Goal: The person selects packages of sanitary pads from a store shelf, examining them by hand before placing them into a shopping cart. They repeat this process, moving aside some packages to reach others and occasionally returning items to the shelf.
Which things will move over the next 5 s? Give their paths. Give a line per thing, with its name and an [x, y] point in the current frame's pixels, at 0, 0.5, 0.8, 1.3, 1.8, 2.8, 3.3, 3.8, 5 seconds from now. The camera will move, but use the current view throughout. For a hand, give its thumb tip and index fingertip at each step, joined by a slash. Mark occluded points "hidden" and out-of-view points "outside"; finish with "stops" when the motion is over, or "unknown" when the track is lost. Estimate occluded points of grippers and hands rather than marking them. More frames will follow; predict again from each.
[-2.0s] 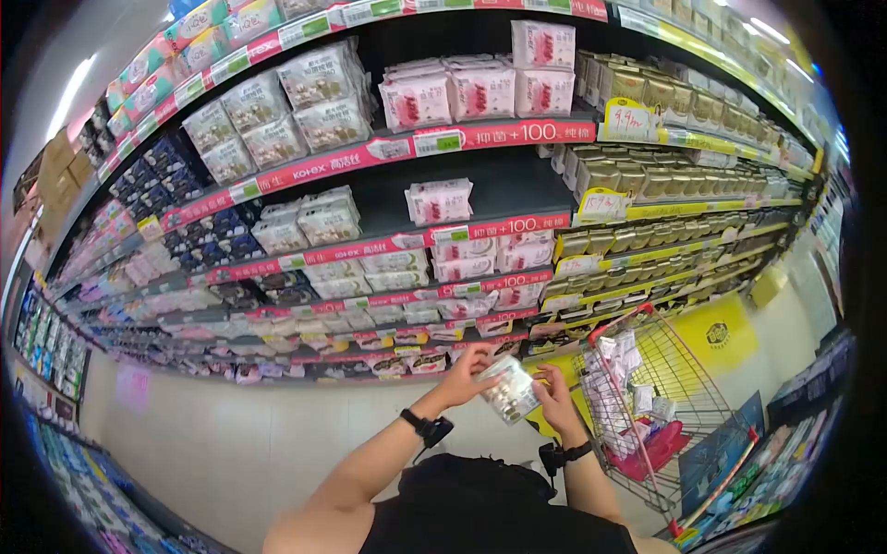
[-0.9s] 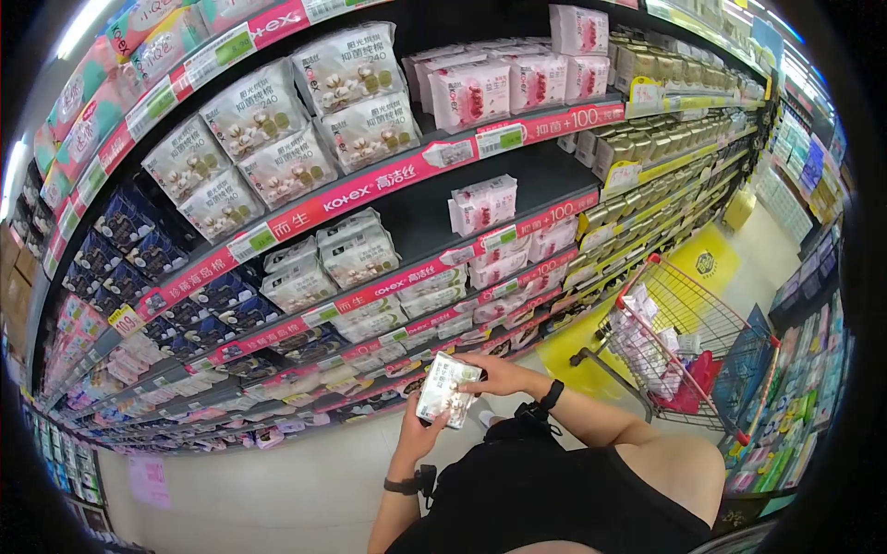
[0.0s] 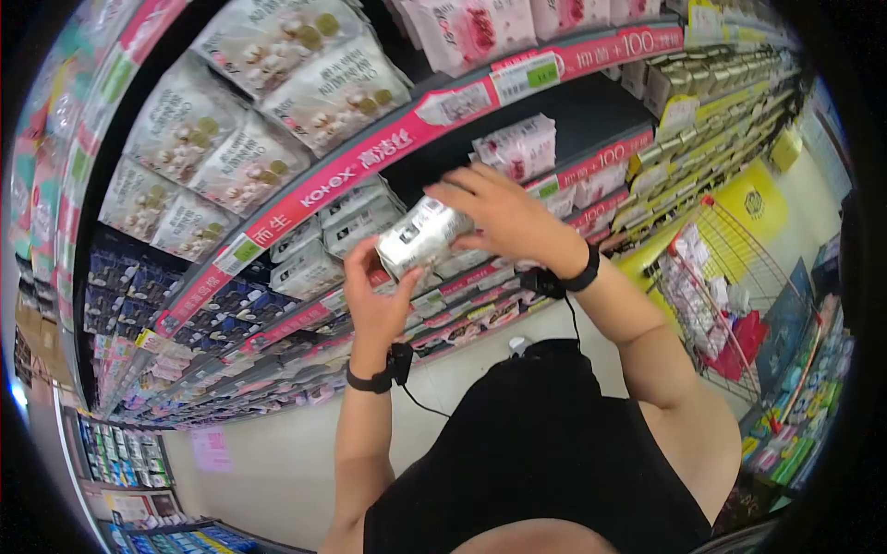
white cotton-print pad pack: [423, 235] [424, 192] [432, 189] [441, 194] stops
left hand: [419, 270]/[374, 238] [427, 213]/[392, 184] [435, 207]/[401, 173] [432, 227]/[400, 181] [435, 243]/[415, 190] [588, 400]/[590, 363] [682, 345]/[680, 329] [675, 345]/[670, 335] [675, 357]/[668, 351]
right hand: [464, 245]/[432, 191] [463, 193]/[438, 152] [471, 191]/[454, 155] [469, 194]/[457, 159] [466, 190]/[455, 168] [566, 374]/[565, 356] [709, 258]/[704, 255] [719, 299]/[731, 284] [705, 295]/[706, 292]

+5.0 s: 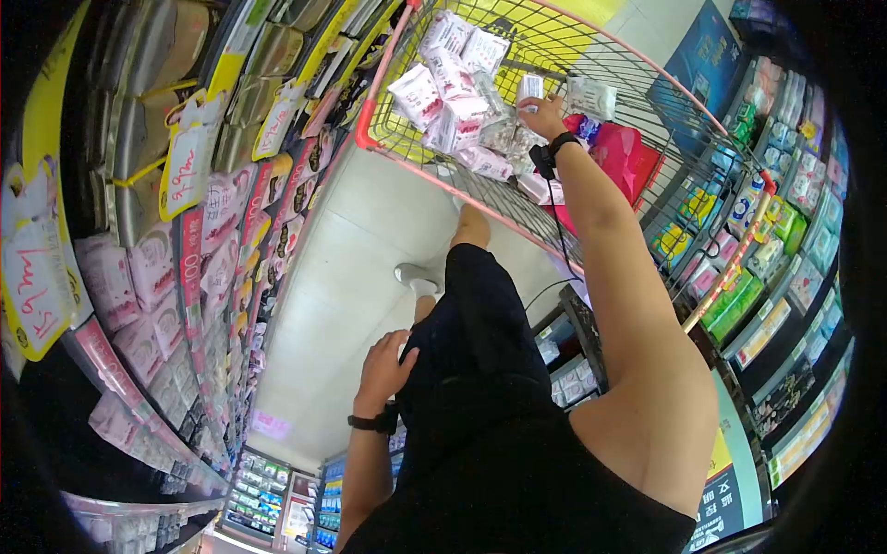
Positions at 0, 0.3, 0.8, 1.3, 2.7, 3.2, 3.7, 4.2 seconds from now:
pink Kotex pad pack: [531, 91] [538, 101] [517, 95] [282, 421] [283, 454] [276, 432] [176, 405] [96, 339]
left hand: [415, 349]/[408, 335] [401, 331]/[393, 315] [407, 366]/[401, 348] [293, 473]/[271, 449] [288, 494]/[275, 486] [272, 475]/[254, 470] [235, 448]/[215, 436] [216, 424]/[204, 408]
right hand: [518, 114]/[521, 104] [513, 129]/[521, 103] [568, 97]/[545, 79] [300, 454]/[322, 456] [283, 492]/[252, 480] [278, 468]/[250, 458] [184, 477]/[150, 463] [94, 422]/[76, 425]

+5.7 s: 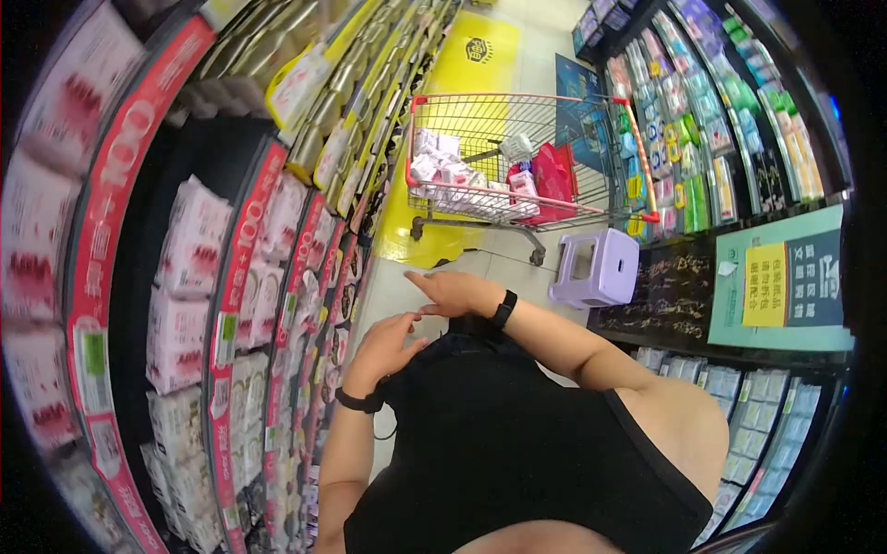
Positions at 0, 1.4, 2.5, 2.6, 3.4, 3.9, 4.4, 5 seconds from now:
pink Kotex pad pack: hidden [443, 167] [380, 242] [373, 248] [185, 143] [203, 158] [225, 166] [223, 166]
left hand: [425, 341]/[418, 319] [474, 240]/[467, 240] [391, 247]/[355, 238] [388, 258]/[349, 247] [393, 324]/[379, 317] [405, 311]/[394, 300] [412, 304]/[401, 295] [418, 289]/[409, 280]
right hand: [422, 312]/[408, 273] [451, 169]/[465, 167] [406, 247]/[360, 202] [399, 252]/[349, 213] [207, 147]/[182, 107] [210, 136]/[175, 144] [230, 139]/[191, 158] [232, 133]/[186, 137]

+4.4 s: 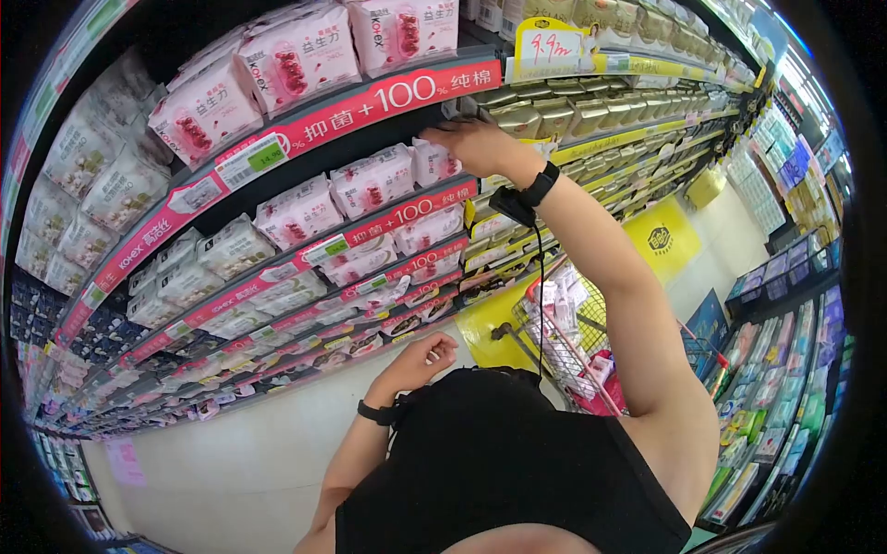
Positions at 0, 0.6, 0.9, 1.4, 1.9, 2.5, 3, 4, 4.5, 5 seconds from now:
pink Kotex pad pack: [435, 161] [438, 160] [456, 148] stops
white cotton-print pad pack: hidden hidden hidden hidden [575, 318] [575, 318] [576, 320] [451, 399] [367, 457] [286, 448]
left hand: [455, 359]/[454, 348] [468, 355]/[468, 345] [474, 352]/[474, 343] [520, 354]/[520, 345] [575, 349]/[574, 341] [573, 355]/[569, 351] [568, 358]/[564, 354] [445, 402]/[432, 398] [333, 455]/[333, 447] [290, 465]/[261, 456]
right hand: [455, 151]/[423, 135] [461, 150]/[434, 122] [492, 214]/[481, 204] [524, 341]/[527, 323] [546, 329]/[549, 306] [570, 337]/[571, 334] [565, 324]/[563, 326] [479, 379]/[473, 400] [373, 445]/[361, 427] [297, 443]/[284, 418]

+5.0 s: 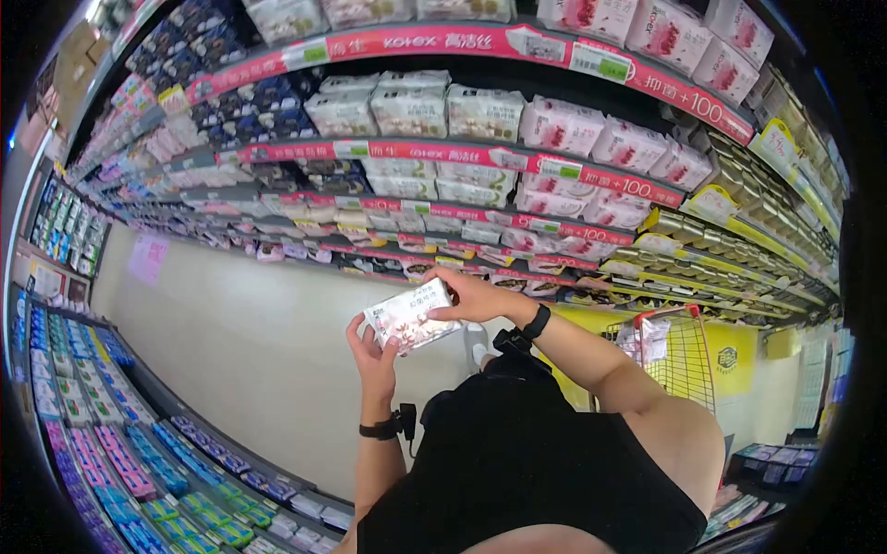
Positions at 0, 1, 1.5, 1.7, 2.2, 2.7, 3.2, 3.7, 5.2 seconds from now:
white cotton-print pad pack: [484, 114] [484, 114] [484, 114] [484, 114] [476, 108] [468, 102] [469, 111] [464, 111] [497, 123]
white cotton-print pad pack: [412, 317] [523, 90] hidden hidden hidden hidden hidden hidden [492, 89]
left hand: [398, 336]/[365, 312] [473, 121]/[473, 94] [466, 112]/[471, 105] [465, 110]/[471, 106] [473, 114]/[476, 105] [438, 121]/[425, 74] [430, 138]/[424, 79] [429, 138]/[425, 76] [501, 134]/[510, 100]
right hand: [431, 317]/[427, 287] [557, 105]/[557, 80] [526, 94]/[523, 77] [522, 96]/[517, 81] [462, 90]/[476, 72] [448, 117]/[460, 69] [459, 131]/[461, 78] [457, 128]/[464, 83] [536, 301]/[546, 289]

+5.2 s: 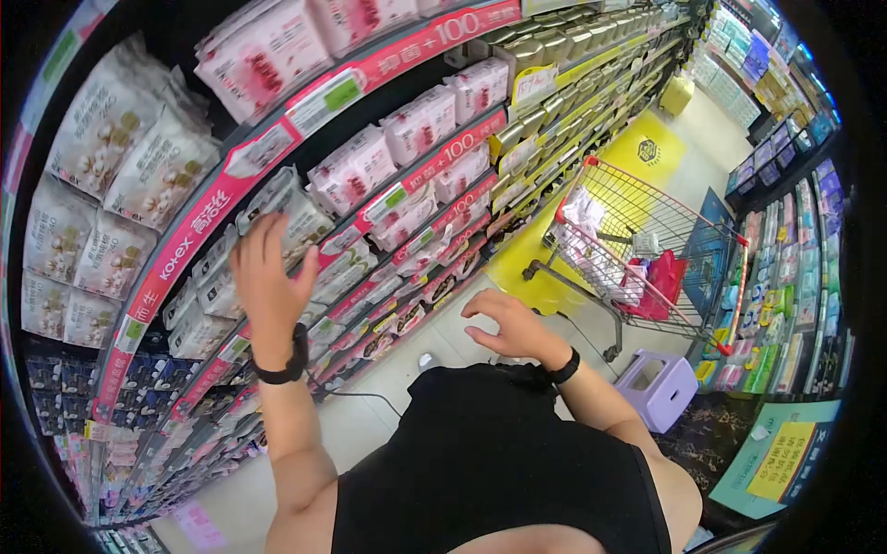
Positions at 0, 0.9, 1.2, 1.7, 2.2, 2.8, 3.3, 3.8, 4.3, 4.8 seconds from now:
pink Kotex pad pack: [633, 280] [633, 280] [633, 280] [633, 280] [631, 285] [710, 262] [708, 309] [622, 318] [469, 356] [430, 358]
left hand: [311, 248]/[288, 217] [659, 281]/[658, 272] [697, 264]/[694, 255] [647, 278]/[642, 264] [636, 280]/[636, 271] [706, 264]/[701, 235] [701, 317]/[718, 302] [622, 348]/[597, 311] [470, 377]/[429, 353] [452, 374]/[410, 346]
right hand: [469, 330]/[467, 314] [648, 334]/[649, 325] [673, 338]/[674, 335] [695, 334]/[696, 335] [696, 326]/[695, 327] [718, 324]/[714, 318] [708, 313]/[701, 284] [632, 325]/[626, 291] [497, 362]/[475, 313] [453, 358]/[418, 337]

